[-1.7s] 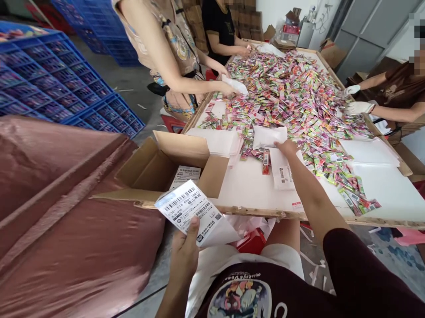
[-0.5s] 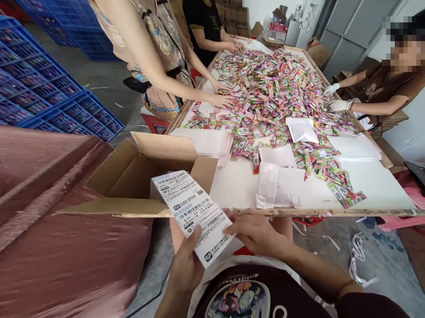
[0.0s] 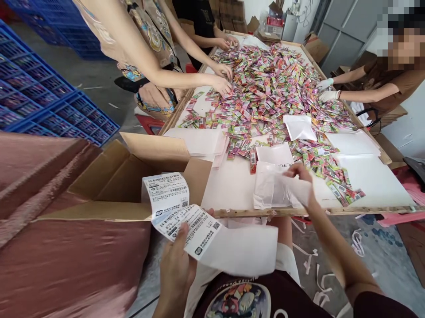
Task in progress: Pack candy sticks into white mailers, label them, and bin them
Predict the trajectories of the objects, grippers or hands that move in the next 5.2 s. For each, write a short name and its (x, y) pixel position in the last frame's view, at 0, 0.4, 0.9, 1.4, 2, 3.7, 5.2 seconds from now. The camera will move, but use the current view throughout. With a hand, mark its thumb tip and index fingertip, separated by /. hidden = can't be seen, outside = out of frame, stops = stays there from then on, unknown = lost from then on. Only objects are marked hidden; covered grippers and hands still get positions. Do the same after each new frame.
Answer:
strip of shipping labels: (181, 221) (185, 211) (195, 212) (192, 209) (190, 208) (207, 188) (210, 211)
filled white mailer: (274, 187) (278, 185) (283, 185) (283, 185) (283, 185) (276, 193) hidden
filled white mailer: (299, 127) (299, 127) (300, 127) (251, 172) (240, 189) (251, 181) hidden
single shipping label: (290, 188) (278, 181) (269, 196) (269, 196) (269, 196) (270, 191) hidden
single shipping label: (193, 230) (201, 226) (212, 222) (207, 220) (205, 227) hidden hidden
left hand: (191, 216)/(194, 209) (201, 215)/(196, 212) (217, 219)/(216, 212) (212, 216)/(211, 207) (211, 244)/(219, 226) (252, 211)/(257, 204) (214, 217)/(218, 210)
right hand: (292, 171)/(293, 171) (265, 200)/(266, 178) (288, 127)/(298, 126) (274, 186)/(270, 188) (229, 235)/(221, 239) (267, 175)/(278, 170) outside

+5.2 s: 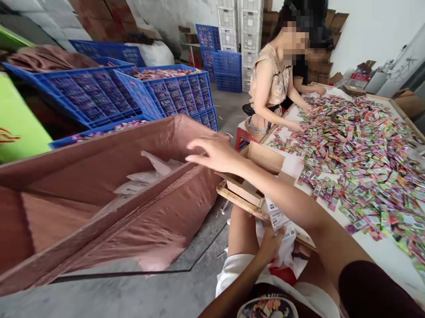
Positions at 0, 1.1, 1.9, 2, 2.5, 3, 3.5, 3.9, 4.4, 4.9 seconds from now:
strip of shipping labels: (278, 216) (271, 198) stops
white mailer with adhesive flap: hidden (375, 126) (335, 252) (339, 251) (334, 254) (333, 260) (329, 262) (329, 265) (328, 263) (322, 261)
bunch of purple and green candy sticks: hidden hidden hidden hidden hidden (337, 187) (351, 206) (332, 186) (335, 162) (316, 187)
left hand: (286, 223)/(287, 218) (274, 230)/(277, 221) (329, 221)/(331, 212) (324, 218)/(321, 209) (319, 226)/(320, 234) (317, 236)/(320, 245) (312, 237)/(314, 246) (312, 240)/(315, 249) (305, 239)/(311, 244) (302, 239)/(308, 244)
right hand: (192, 155)/(195, 151) (369, 179)/(365, 177) (373, 233)/(361, 226) (368, 226)/(357, 219) (347, 221)/(343, 212) (336, 188)/(340, 191) (344, 208)/(348, 211) (325, 186)/(328, 189) (328, 166)/(327, 165) (313, 194)/(318, 191)

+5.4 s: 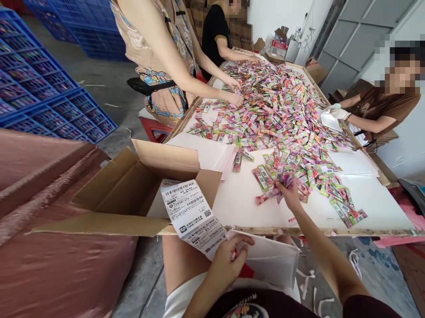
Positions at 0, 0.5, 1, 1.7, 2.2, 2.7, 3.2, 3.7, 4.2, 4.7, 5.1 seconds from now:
white mailer with adhesive flap: (267, 260) (269, 259) (265, 259) (263, 257) (259, 242) (271, 250) (273, 262) (269, 248) (268, 242) (260, 240) (257, 236)
bunch of purple and green candy sticks: (284, 179) (271, 164) (270, 151) (272, 145) (282, 178) (261, 242) (269, 246) (268, 253) (266, 247) (261, 247) (258, 244)
bunch of pink and orange candy sticks: hidden hidden hidden hidden hidden hidden hidden hidden (271, 143) (266, 157) (278, 147)
left hand: (245, 246)/(253, 247) (248, 246)/(255, 247) (245, 244)/(251, 245) (243, 243)/(249, 245) (241, 252)/(249, 226) (265, 261)/(274, 241) (268, 265)/(271, 230) (259, 262)/(264, 228) (253, 256)/(259, 224) (248, 246)/(251, 220) (247, 243)/(250, 218)
right hand: (276, 181)/(279, 177) (265, 173)/(269, 174) (266, 162)/(266, 162) (267, 156)/(270, 156) (279, 186)/(284, 187) (262, 259)/(259, 247) (268, 277)/(268, 230) (285, 212)/(272, 208) (270, 152)/(273, 154) (261, 159)/(266, 159) (275, 152)/(277, 150)

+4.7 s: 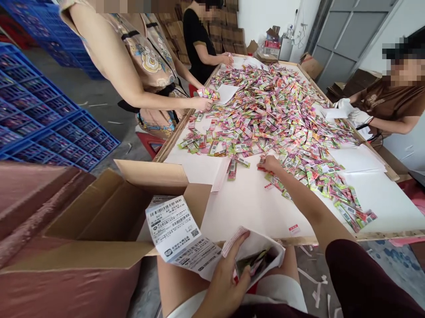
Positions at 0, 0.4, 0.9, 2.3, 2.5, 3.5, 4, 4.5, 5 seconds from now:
white mailer with adhesive flap: (256, 256) (252, 252) (252, 252) (251, 247) (252, 238) hidden hidden (249, 239) (251, 241)
bunch of purple and green candy sticks: (257, 264) (254, 261) (254, 261) (252, 257) hidden hidden hidden hidden (251, 255)
bunch of pink and orange candy sticks: (263, 162) (275, 149) (297, 143) (289, 139) (264, 137) (253, 133) (221, 139) (257, 157) (261, 166)
left hand: (243, 264)/(246, 234) (243, 261)/(245, 232) (243, 260)/(245, 232) (242, 250)/(243, 229) (241, 246)/(240, 228) unknown
right hand: (258, 163)/(263, 163) (272, 155)/(274, 153) (287, 151)/(284, 156) (278, 142)/(276, 145) (268, 141)/(266, 134) (252, 139)/(256, 138) (229, 146)/(226, 139) (257, 163)/(262, 160) (268, 171)/(263, 167)

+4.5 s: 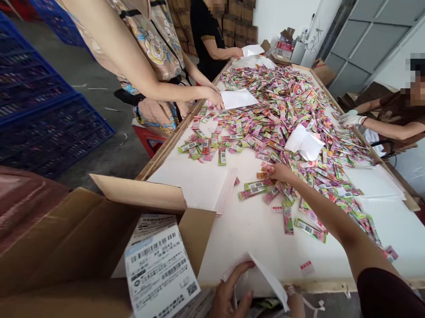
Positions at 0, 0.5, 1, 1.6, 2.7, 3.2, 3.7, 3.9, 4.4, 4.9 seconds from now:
white mailer with adhesive flap: (259, 284) (262, 291) (260, 288) (259, 289) (260, 291) (261, 300) outside outside outside outside
bunch of purple and green candy sticks: hidden (263, 313) (264, 312) (264, 310) (265, 311) outside outside hidden hidden hidden
bunch of pink and orange candy sticks: (267, 170) (272, 182) (288, 163) (333, 144) (243, 154) (245, 158) outside outside outside outside
left hand: (249, 288)/(250, 266) (252, 287)/(253, 264) (251, 288)/(253, 265) (250, 289)/(251, 267) (248, 293)/(251, 268) (246, 299)/(252, 265) outside/(283, 306) outside outside outside
right hand: (267, 177)/(272, 174) (279, 189)/(273, 183) (282, 160)/(283, 159) (331, 135)/(329, 139) (241, 160)/(243, 153) (244, 162)/(246, 158) outside/(350, 303) unknown

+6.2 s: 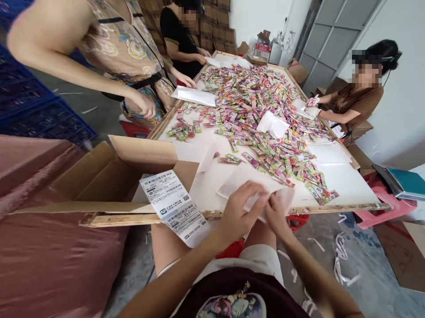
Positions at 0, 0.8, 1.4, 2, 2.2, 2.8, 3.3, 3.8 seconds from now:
strip of shipping labels: (174, 205) (174, 205) (174, 205) (174, 205) (174, 205) (174, 205) (176, 204) (177, 216)
white mailer with adhesive flap: (256, 190) (234, 209) (232, 209) (234, 215) (235, 213) (240, 214) (249, 218) (236, 204)
left hand: (267, 197)/(270, 195) (240, 241)/(238, 250) (229, 238)/(231, 245) (216, 239)/(218, 242) (224, 241)/(231, 226) (223, 236)/(223, 250) (200, 234)/(200, 235) (179, 245)/(182, 238)
right hand: (263, 193)/(260, 202) (245, 231)/(241, 228) (239, 252)/(230, 247) unknown

